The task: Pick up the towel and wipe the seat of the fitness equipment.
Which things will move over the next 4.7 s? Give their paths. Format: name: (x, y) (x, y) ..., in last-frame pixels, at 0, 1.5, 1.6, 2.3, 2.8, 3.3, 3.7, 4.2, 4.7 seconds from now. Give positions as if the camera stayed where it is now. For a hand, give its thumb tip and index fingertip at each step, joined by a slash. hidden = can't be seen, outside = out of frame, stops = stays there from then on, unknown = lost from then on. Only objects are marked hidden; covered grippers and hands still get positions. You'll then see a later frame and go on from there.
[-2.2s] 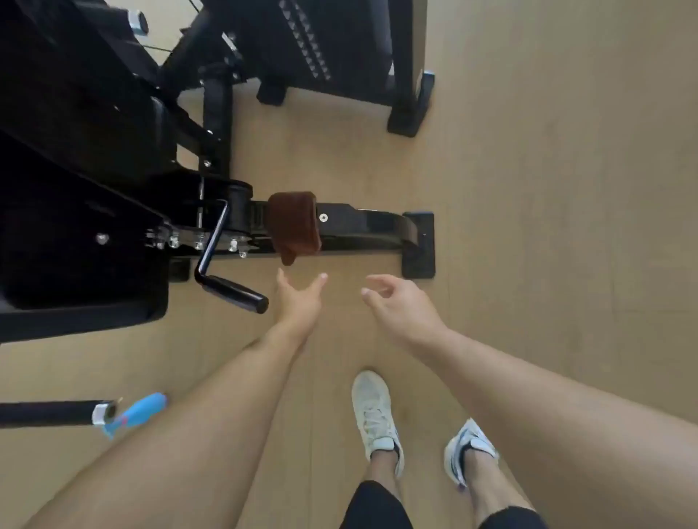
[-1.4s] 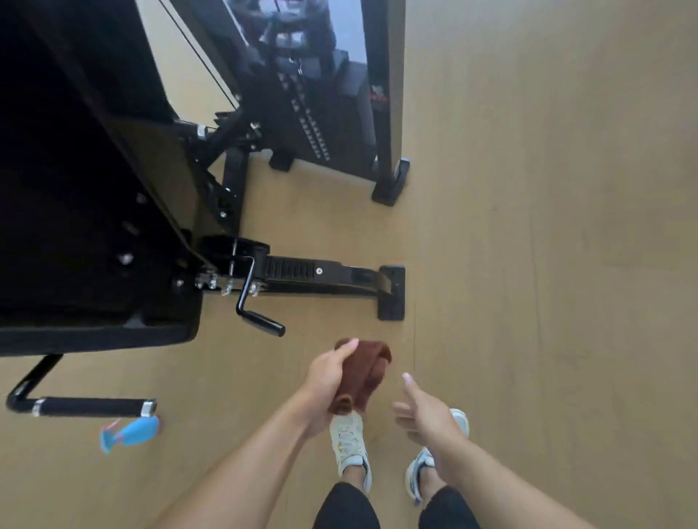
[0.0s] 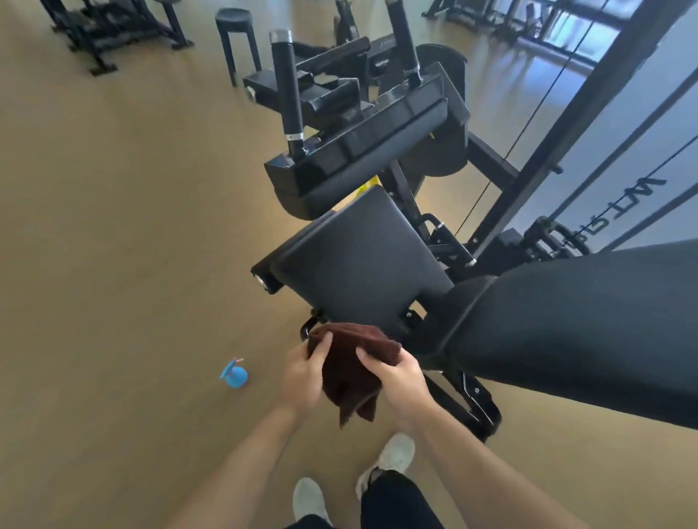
brown towel: (351, 369) (345, 266) (344, 269) (307, 257) (360, 233) (345, 232) (386, 198) (371, 247) (395, 220)
left hand: (332, 337)/(339, 344) (313, 241)/(307, 237) (304, 249)/(296, 243) (288, 240)/(280, 243) (304, 259)/(284, 244) (341, 233)/(330, 217) (352, 235)/(344, 220) stops
right hand: (357, 351)/(364, 345) (349, 257)/(367, 238) (330, 273)/(344, 252) (294, 263)/(295, 244) (351, 231)/(363, 219) (341, 238)/(345, 221) (383, 198)/(392, 188) (361, 255)/(368, 245) (391, 219)/(401, 214)

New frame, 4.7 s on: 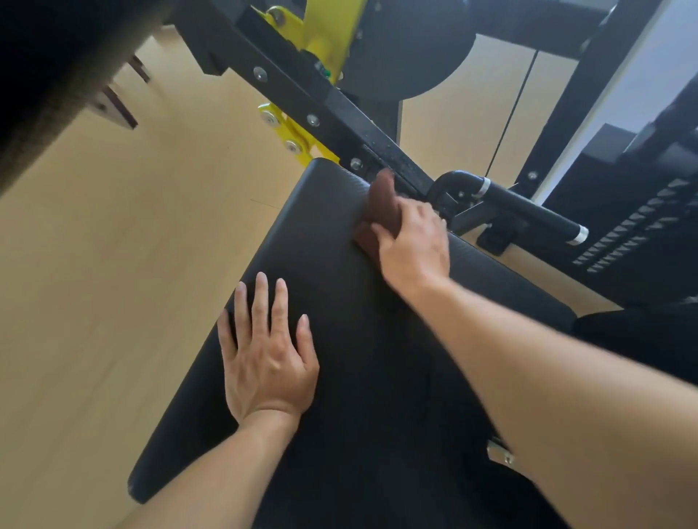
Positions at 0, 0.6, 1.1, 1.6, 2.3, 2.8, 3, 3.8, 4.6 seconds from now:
brown towel: (384, 220) (403, 217) (393, 268) (381, 252) (394, 294) (460, 306) (445, 359) (496, 337) (407, 263)
right hand: (375, 226)/(393, 203) (371, 220)/(410, 199) (342, 327)/(345, 309) (367, 214)/(391, 182) (361, 281)/(381, 241) (468, 280)/(482, 250) (444, 354)/(454, 316) (532, 321)/(562, 313) (386, 288)/(405, 254)

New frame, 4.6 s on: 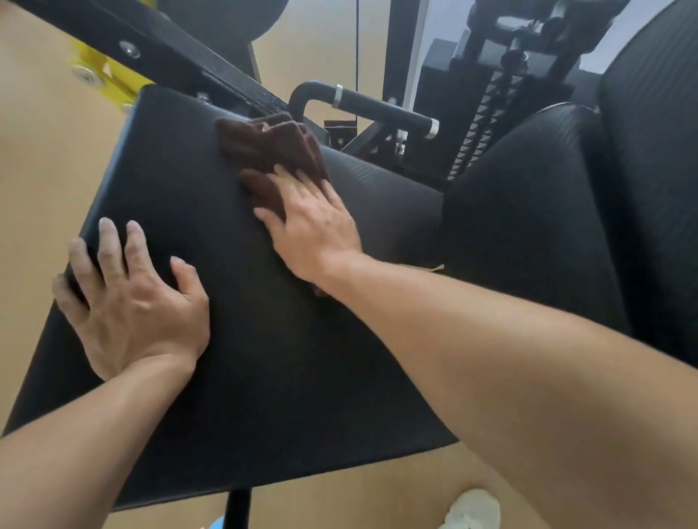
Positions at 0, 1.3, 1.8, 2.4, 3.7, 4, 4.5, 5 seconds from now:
brown towel: (278, 175) (364, 230) (378, 388) (383, 384) (170, 423) (183, 411) (20, 522) (46, 461)
left hand: (172, 257)/(121, 226) (171, 261)/(119, 227) (169, 267)/(132, 229) (401, 396)/(403, 352) (151, 459)/(168, 378) (170, 412)/(200, 348) outside outside
right hand: (263, 204)/(275, 168) (341, 222)/(370, 199) (320, 421)/(345, 376) (385, 447)/(390, 388) outside/(154, 448) (149, 522)/(158, 425) outside outside/(62, 360)

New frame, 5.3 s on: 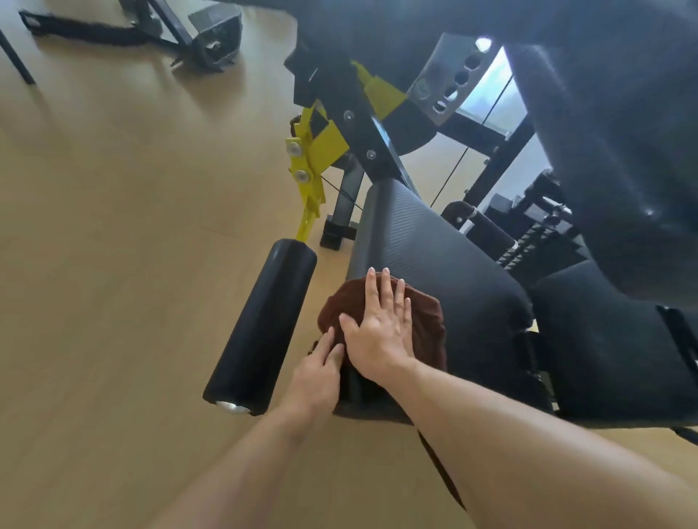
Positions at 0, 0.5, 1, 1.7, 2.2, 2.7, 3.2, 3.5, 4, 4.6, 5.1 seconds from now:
brown towel: (382, 320) (382, 269) (378, 301) (367, 361) (380, 281) (388, 236) (383, 200) (381, 222) (367, 316) (376, 251) (364, 338)
left hand: (339, 338)/(337, 318) (347, 285)/(343, 270) (332, 322)/(341, 311) (326, 362)/(343, 363) (346, 287)/(336, 272) (355, 234)/(353, 227) (387, 287)/(356, 246) (391, 284)/(359, 251) (323, 313)/(330, 297) (342, 274)/(335, 253) (298, 405)/(322, 383)
right hand: (346, 305)/(374, 265) (351, 263)/(358, 226) (347, 290)/(398, 254) (328, 348)/(373, 301) (350, 274)/(380, 238) (363, 225)/(387, 198) (375, 180)/(404, 165) (373, 209)/(391, 187) (349, 321)/(367, 269) (357, 236)/(370, 200) (329, 347)/(343, 306)

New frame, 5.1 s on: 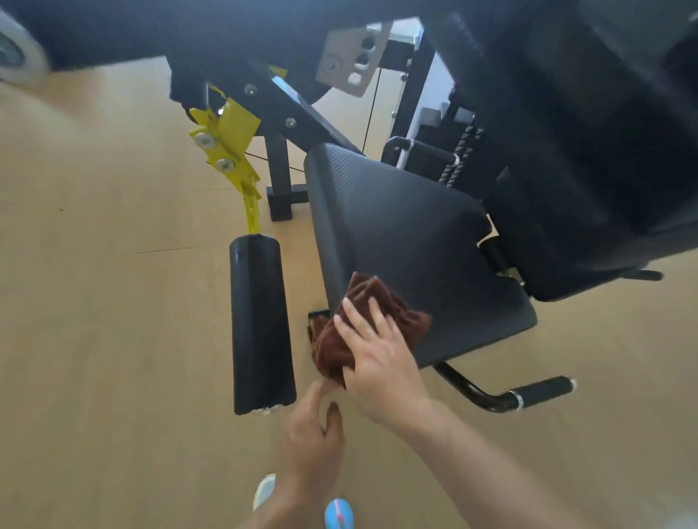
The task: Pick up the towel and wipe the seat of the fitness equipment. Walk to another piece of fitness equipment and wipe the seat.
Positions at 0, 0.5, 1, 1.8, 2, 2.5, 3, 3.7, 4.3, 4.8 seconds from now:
brown towel: (365, 325) (376, 349) (439, 308) (399, 188) (442, 189) (419, 195) (435, 314) (451, 342) outside outside
left hand: (333, 404)/(346, 378) (370, 418)/(361, 358) (461, 373)/(452, 327) (407, 199)/(400, 173) (447, 201)/(447, 180) (418, 222)/(414, 205) (455, 375)/(435, 348) (499, 478)/(493, 450) outside outside
right hand: (339, 346)/(335, 304) (385, 348)/(395, 305) (461, 317)/(445, 274) (403, 198)/(396, 165) (450, 201)/(448, 178) (428, 195)/(415, 179) (450, 320)/(423, 304) (467, 353)/(441, 331) outside outside

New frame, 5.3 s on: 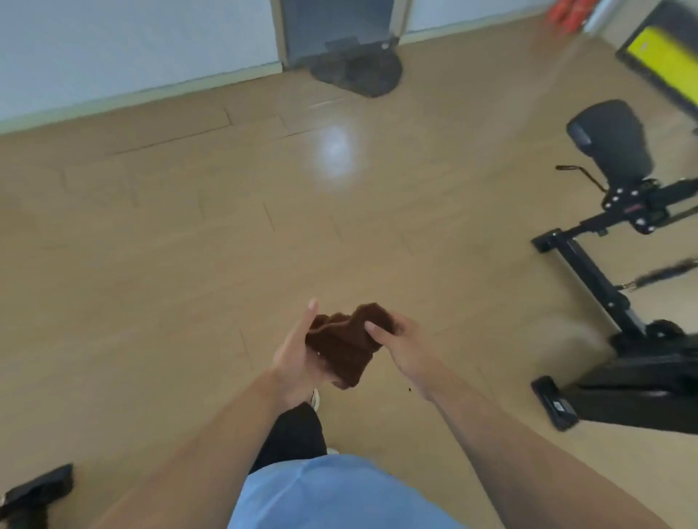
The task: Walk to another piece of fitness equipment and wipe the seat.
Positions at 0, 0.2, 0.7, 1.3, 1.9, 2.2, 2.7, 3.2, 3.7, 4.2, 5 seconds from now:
brown towel: (349, 342) (391, 292) (475, 156) (560, 70) outside outside (632, 46) (670, 59) (625, 114) (642, 153) (616, 121)
left hand: (319, 305)/(348, 326) (385, 266)/(386, 282) (475, 149)/(487, 144) (562, 55)/(572, 60) outside outside (648, 10)/(648, 21) (686, 42)/(691, 50) (633, 105)/(644, 115) (655, 143)/(645, 154) (615, 114)/(620, 126)
right hand: (366, 328)/(361, 321) (398, 281)/(400, 275) (486, 148)/(489, 141) (572, 57)/(580, 54) outside (615, 30)/(582, 50) (640, 63)/(619, 86) (667, 69)/(661, 83) (624, 108)/(629, 126) (655, 141)/(657, 156) (611, 113)/(613, 127)

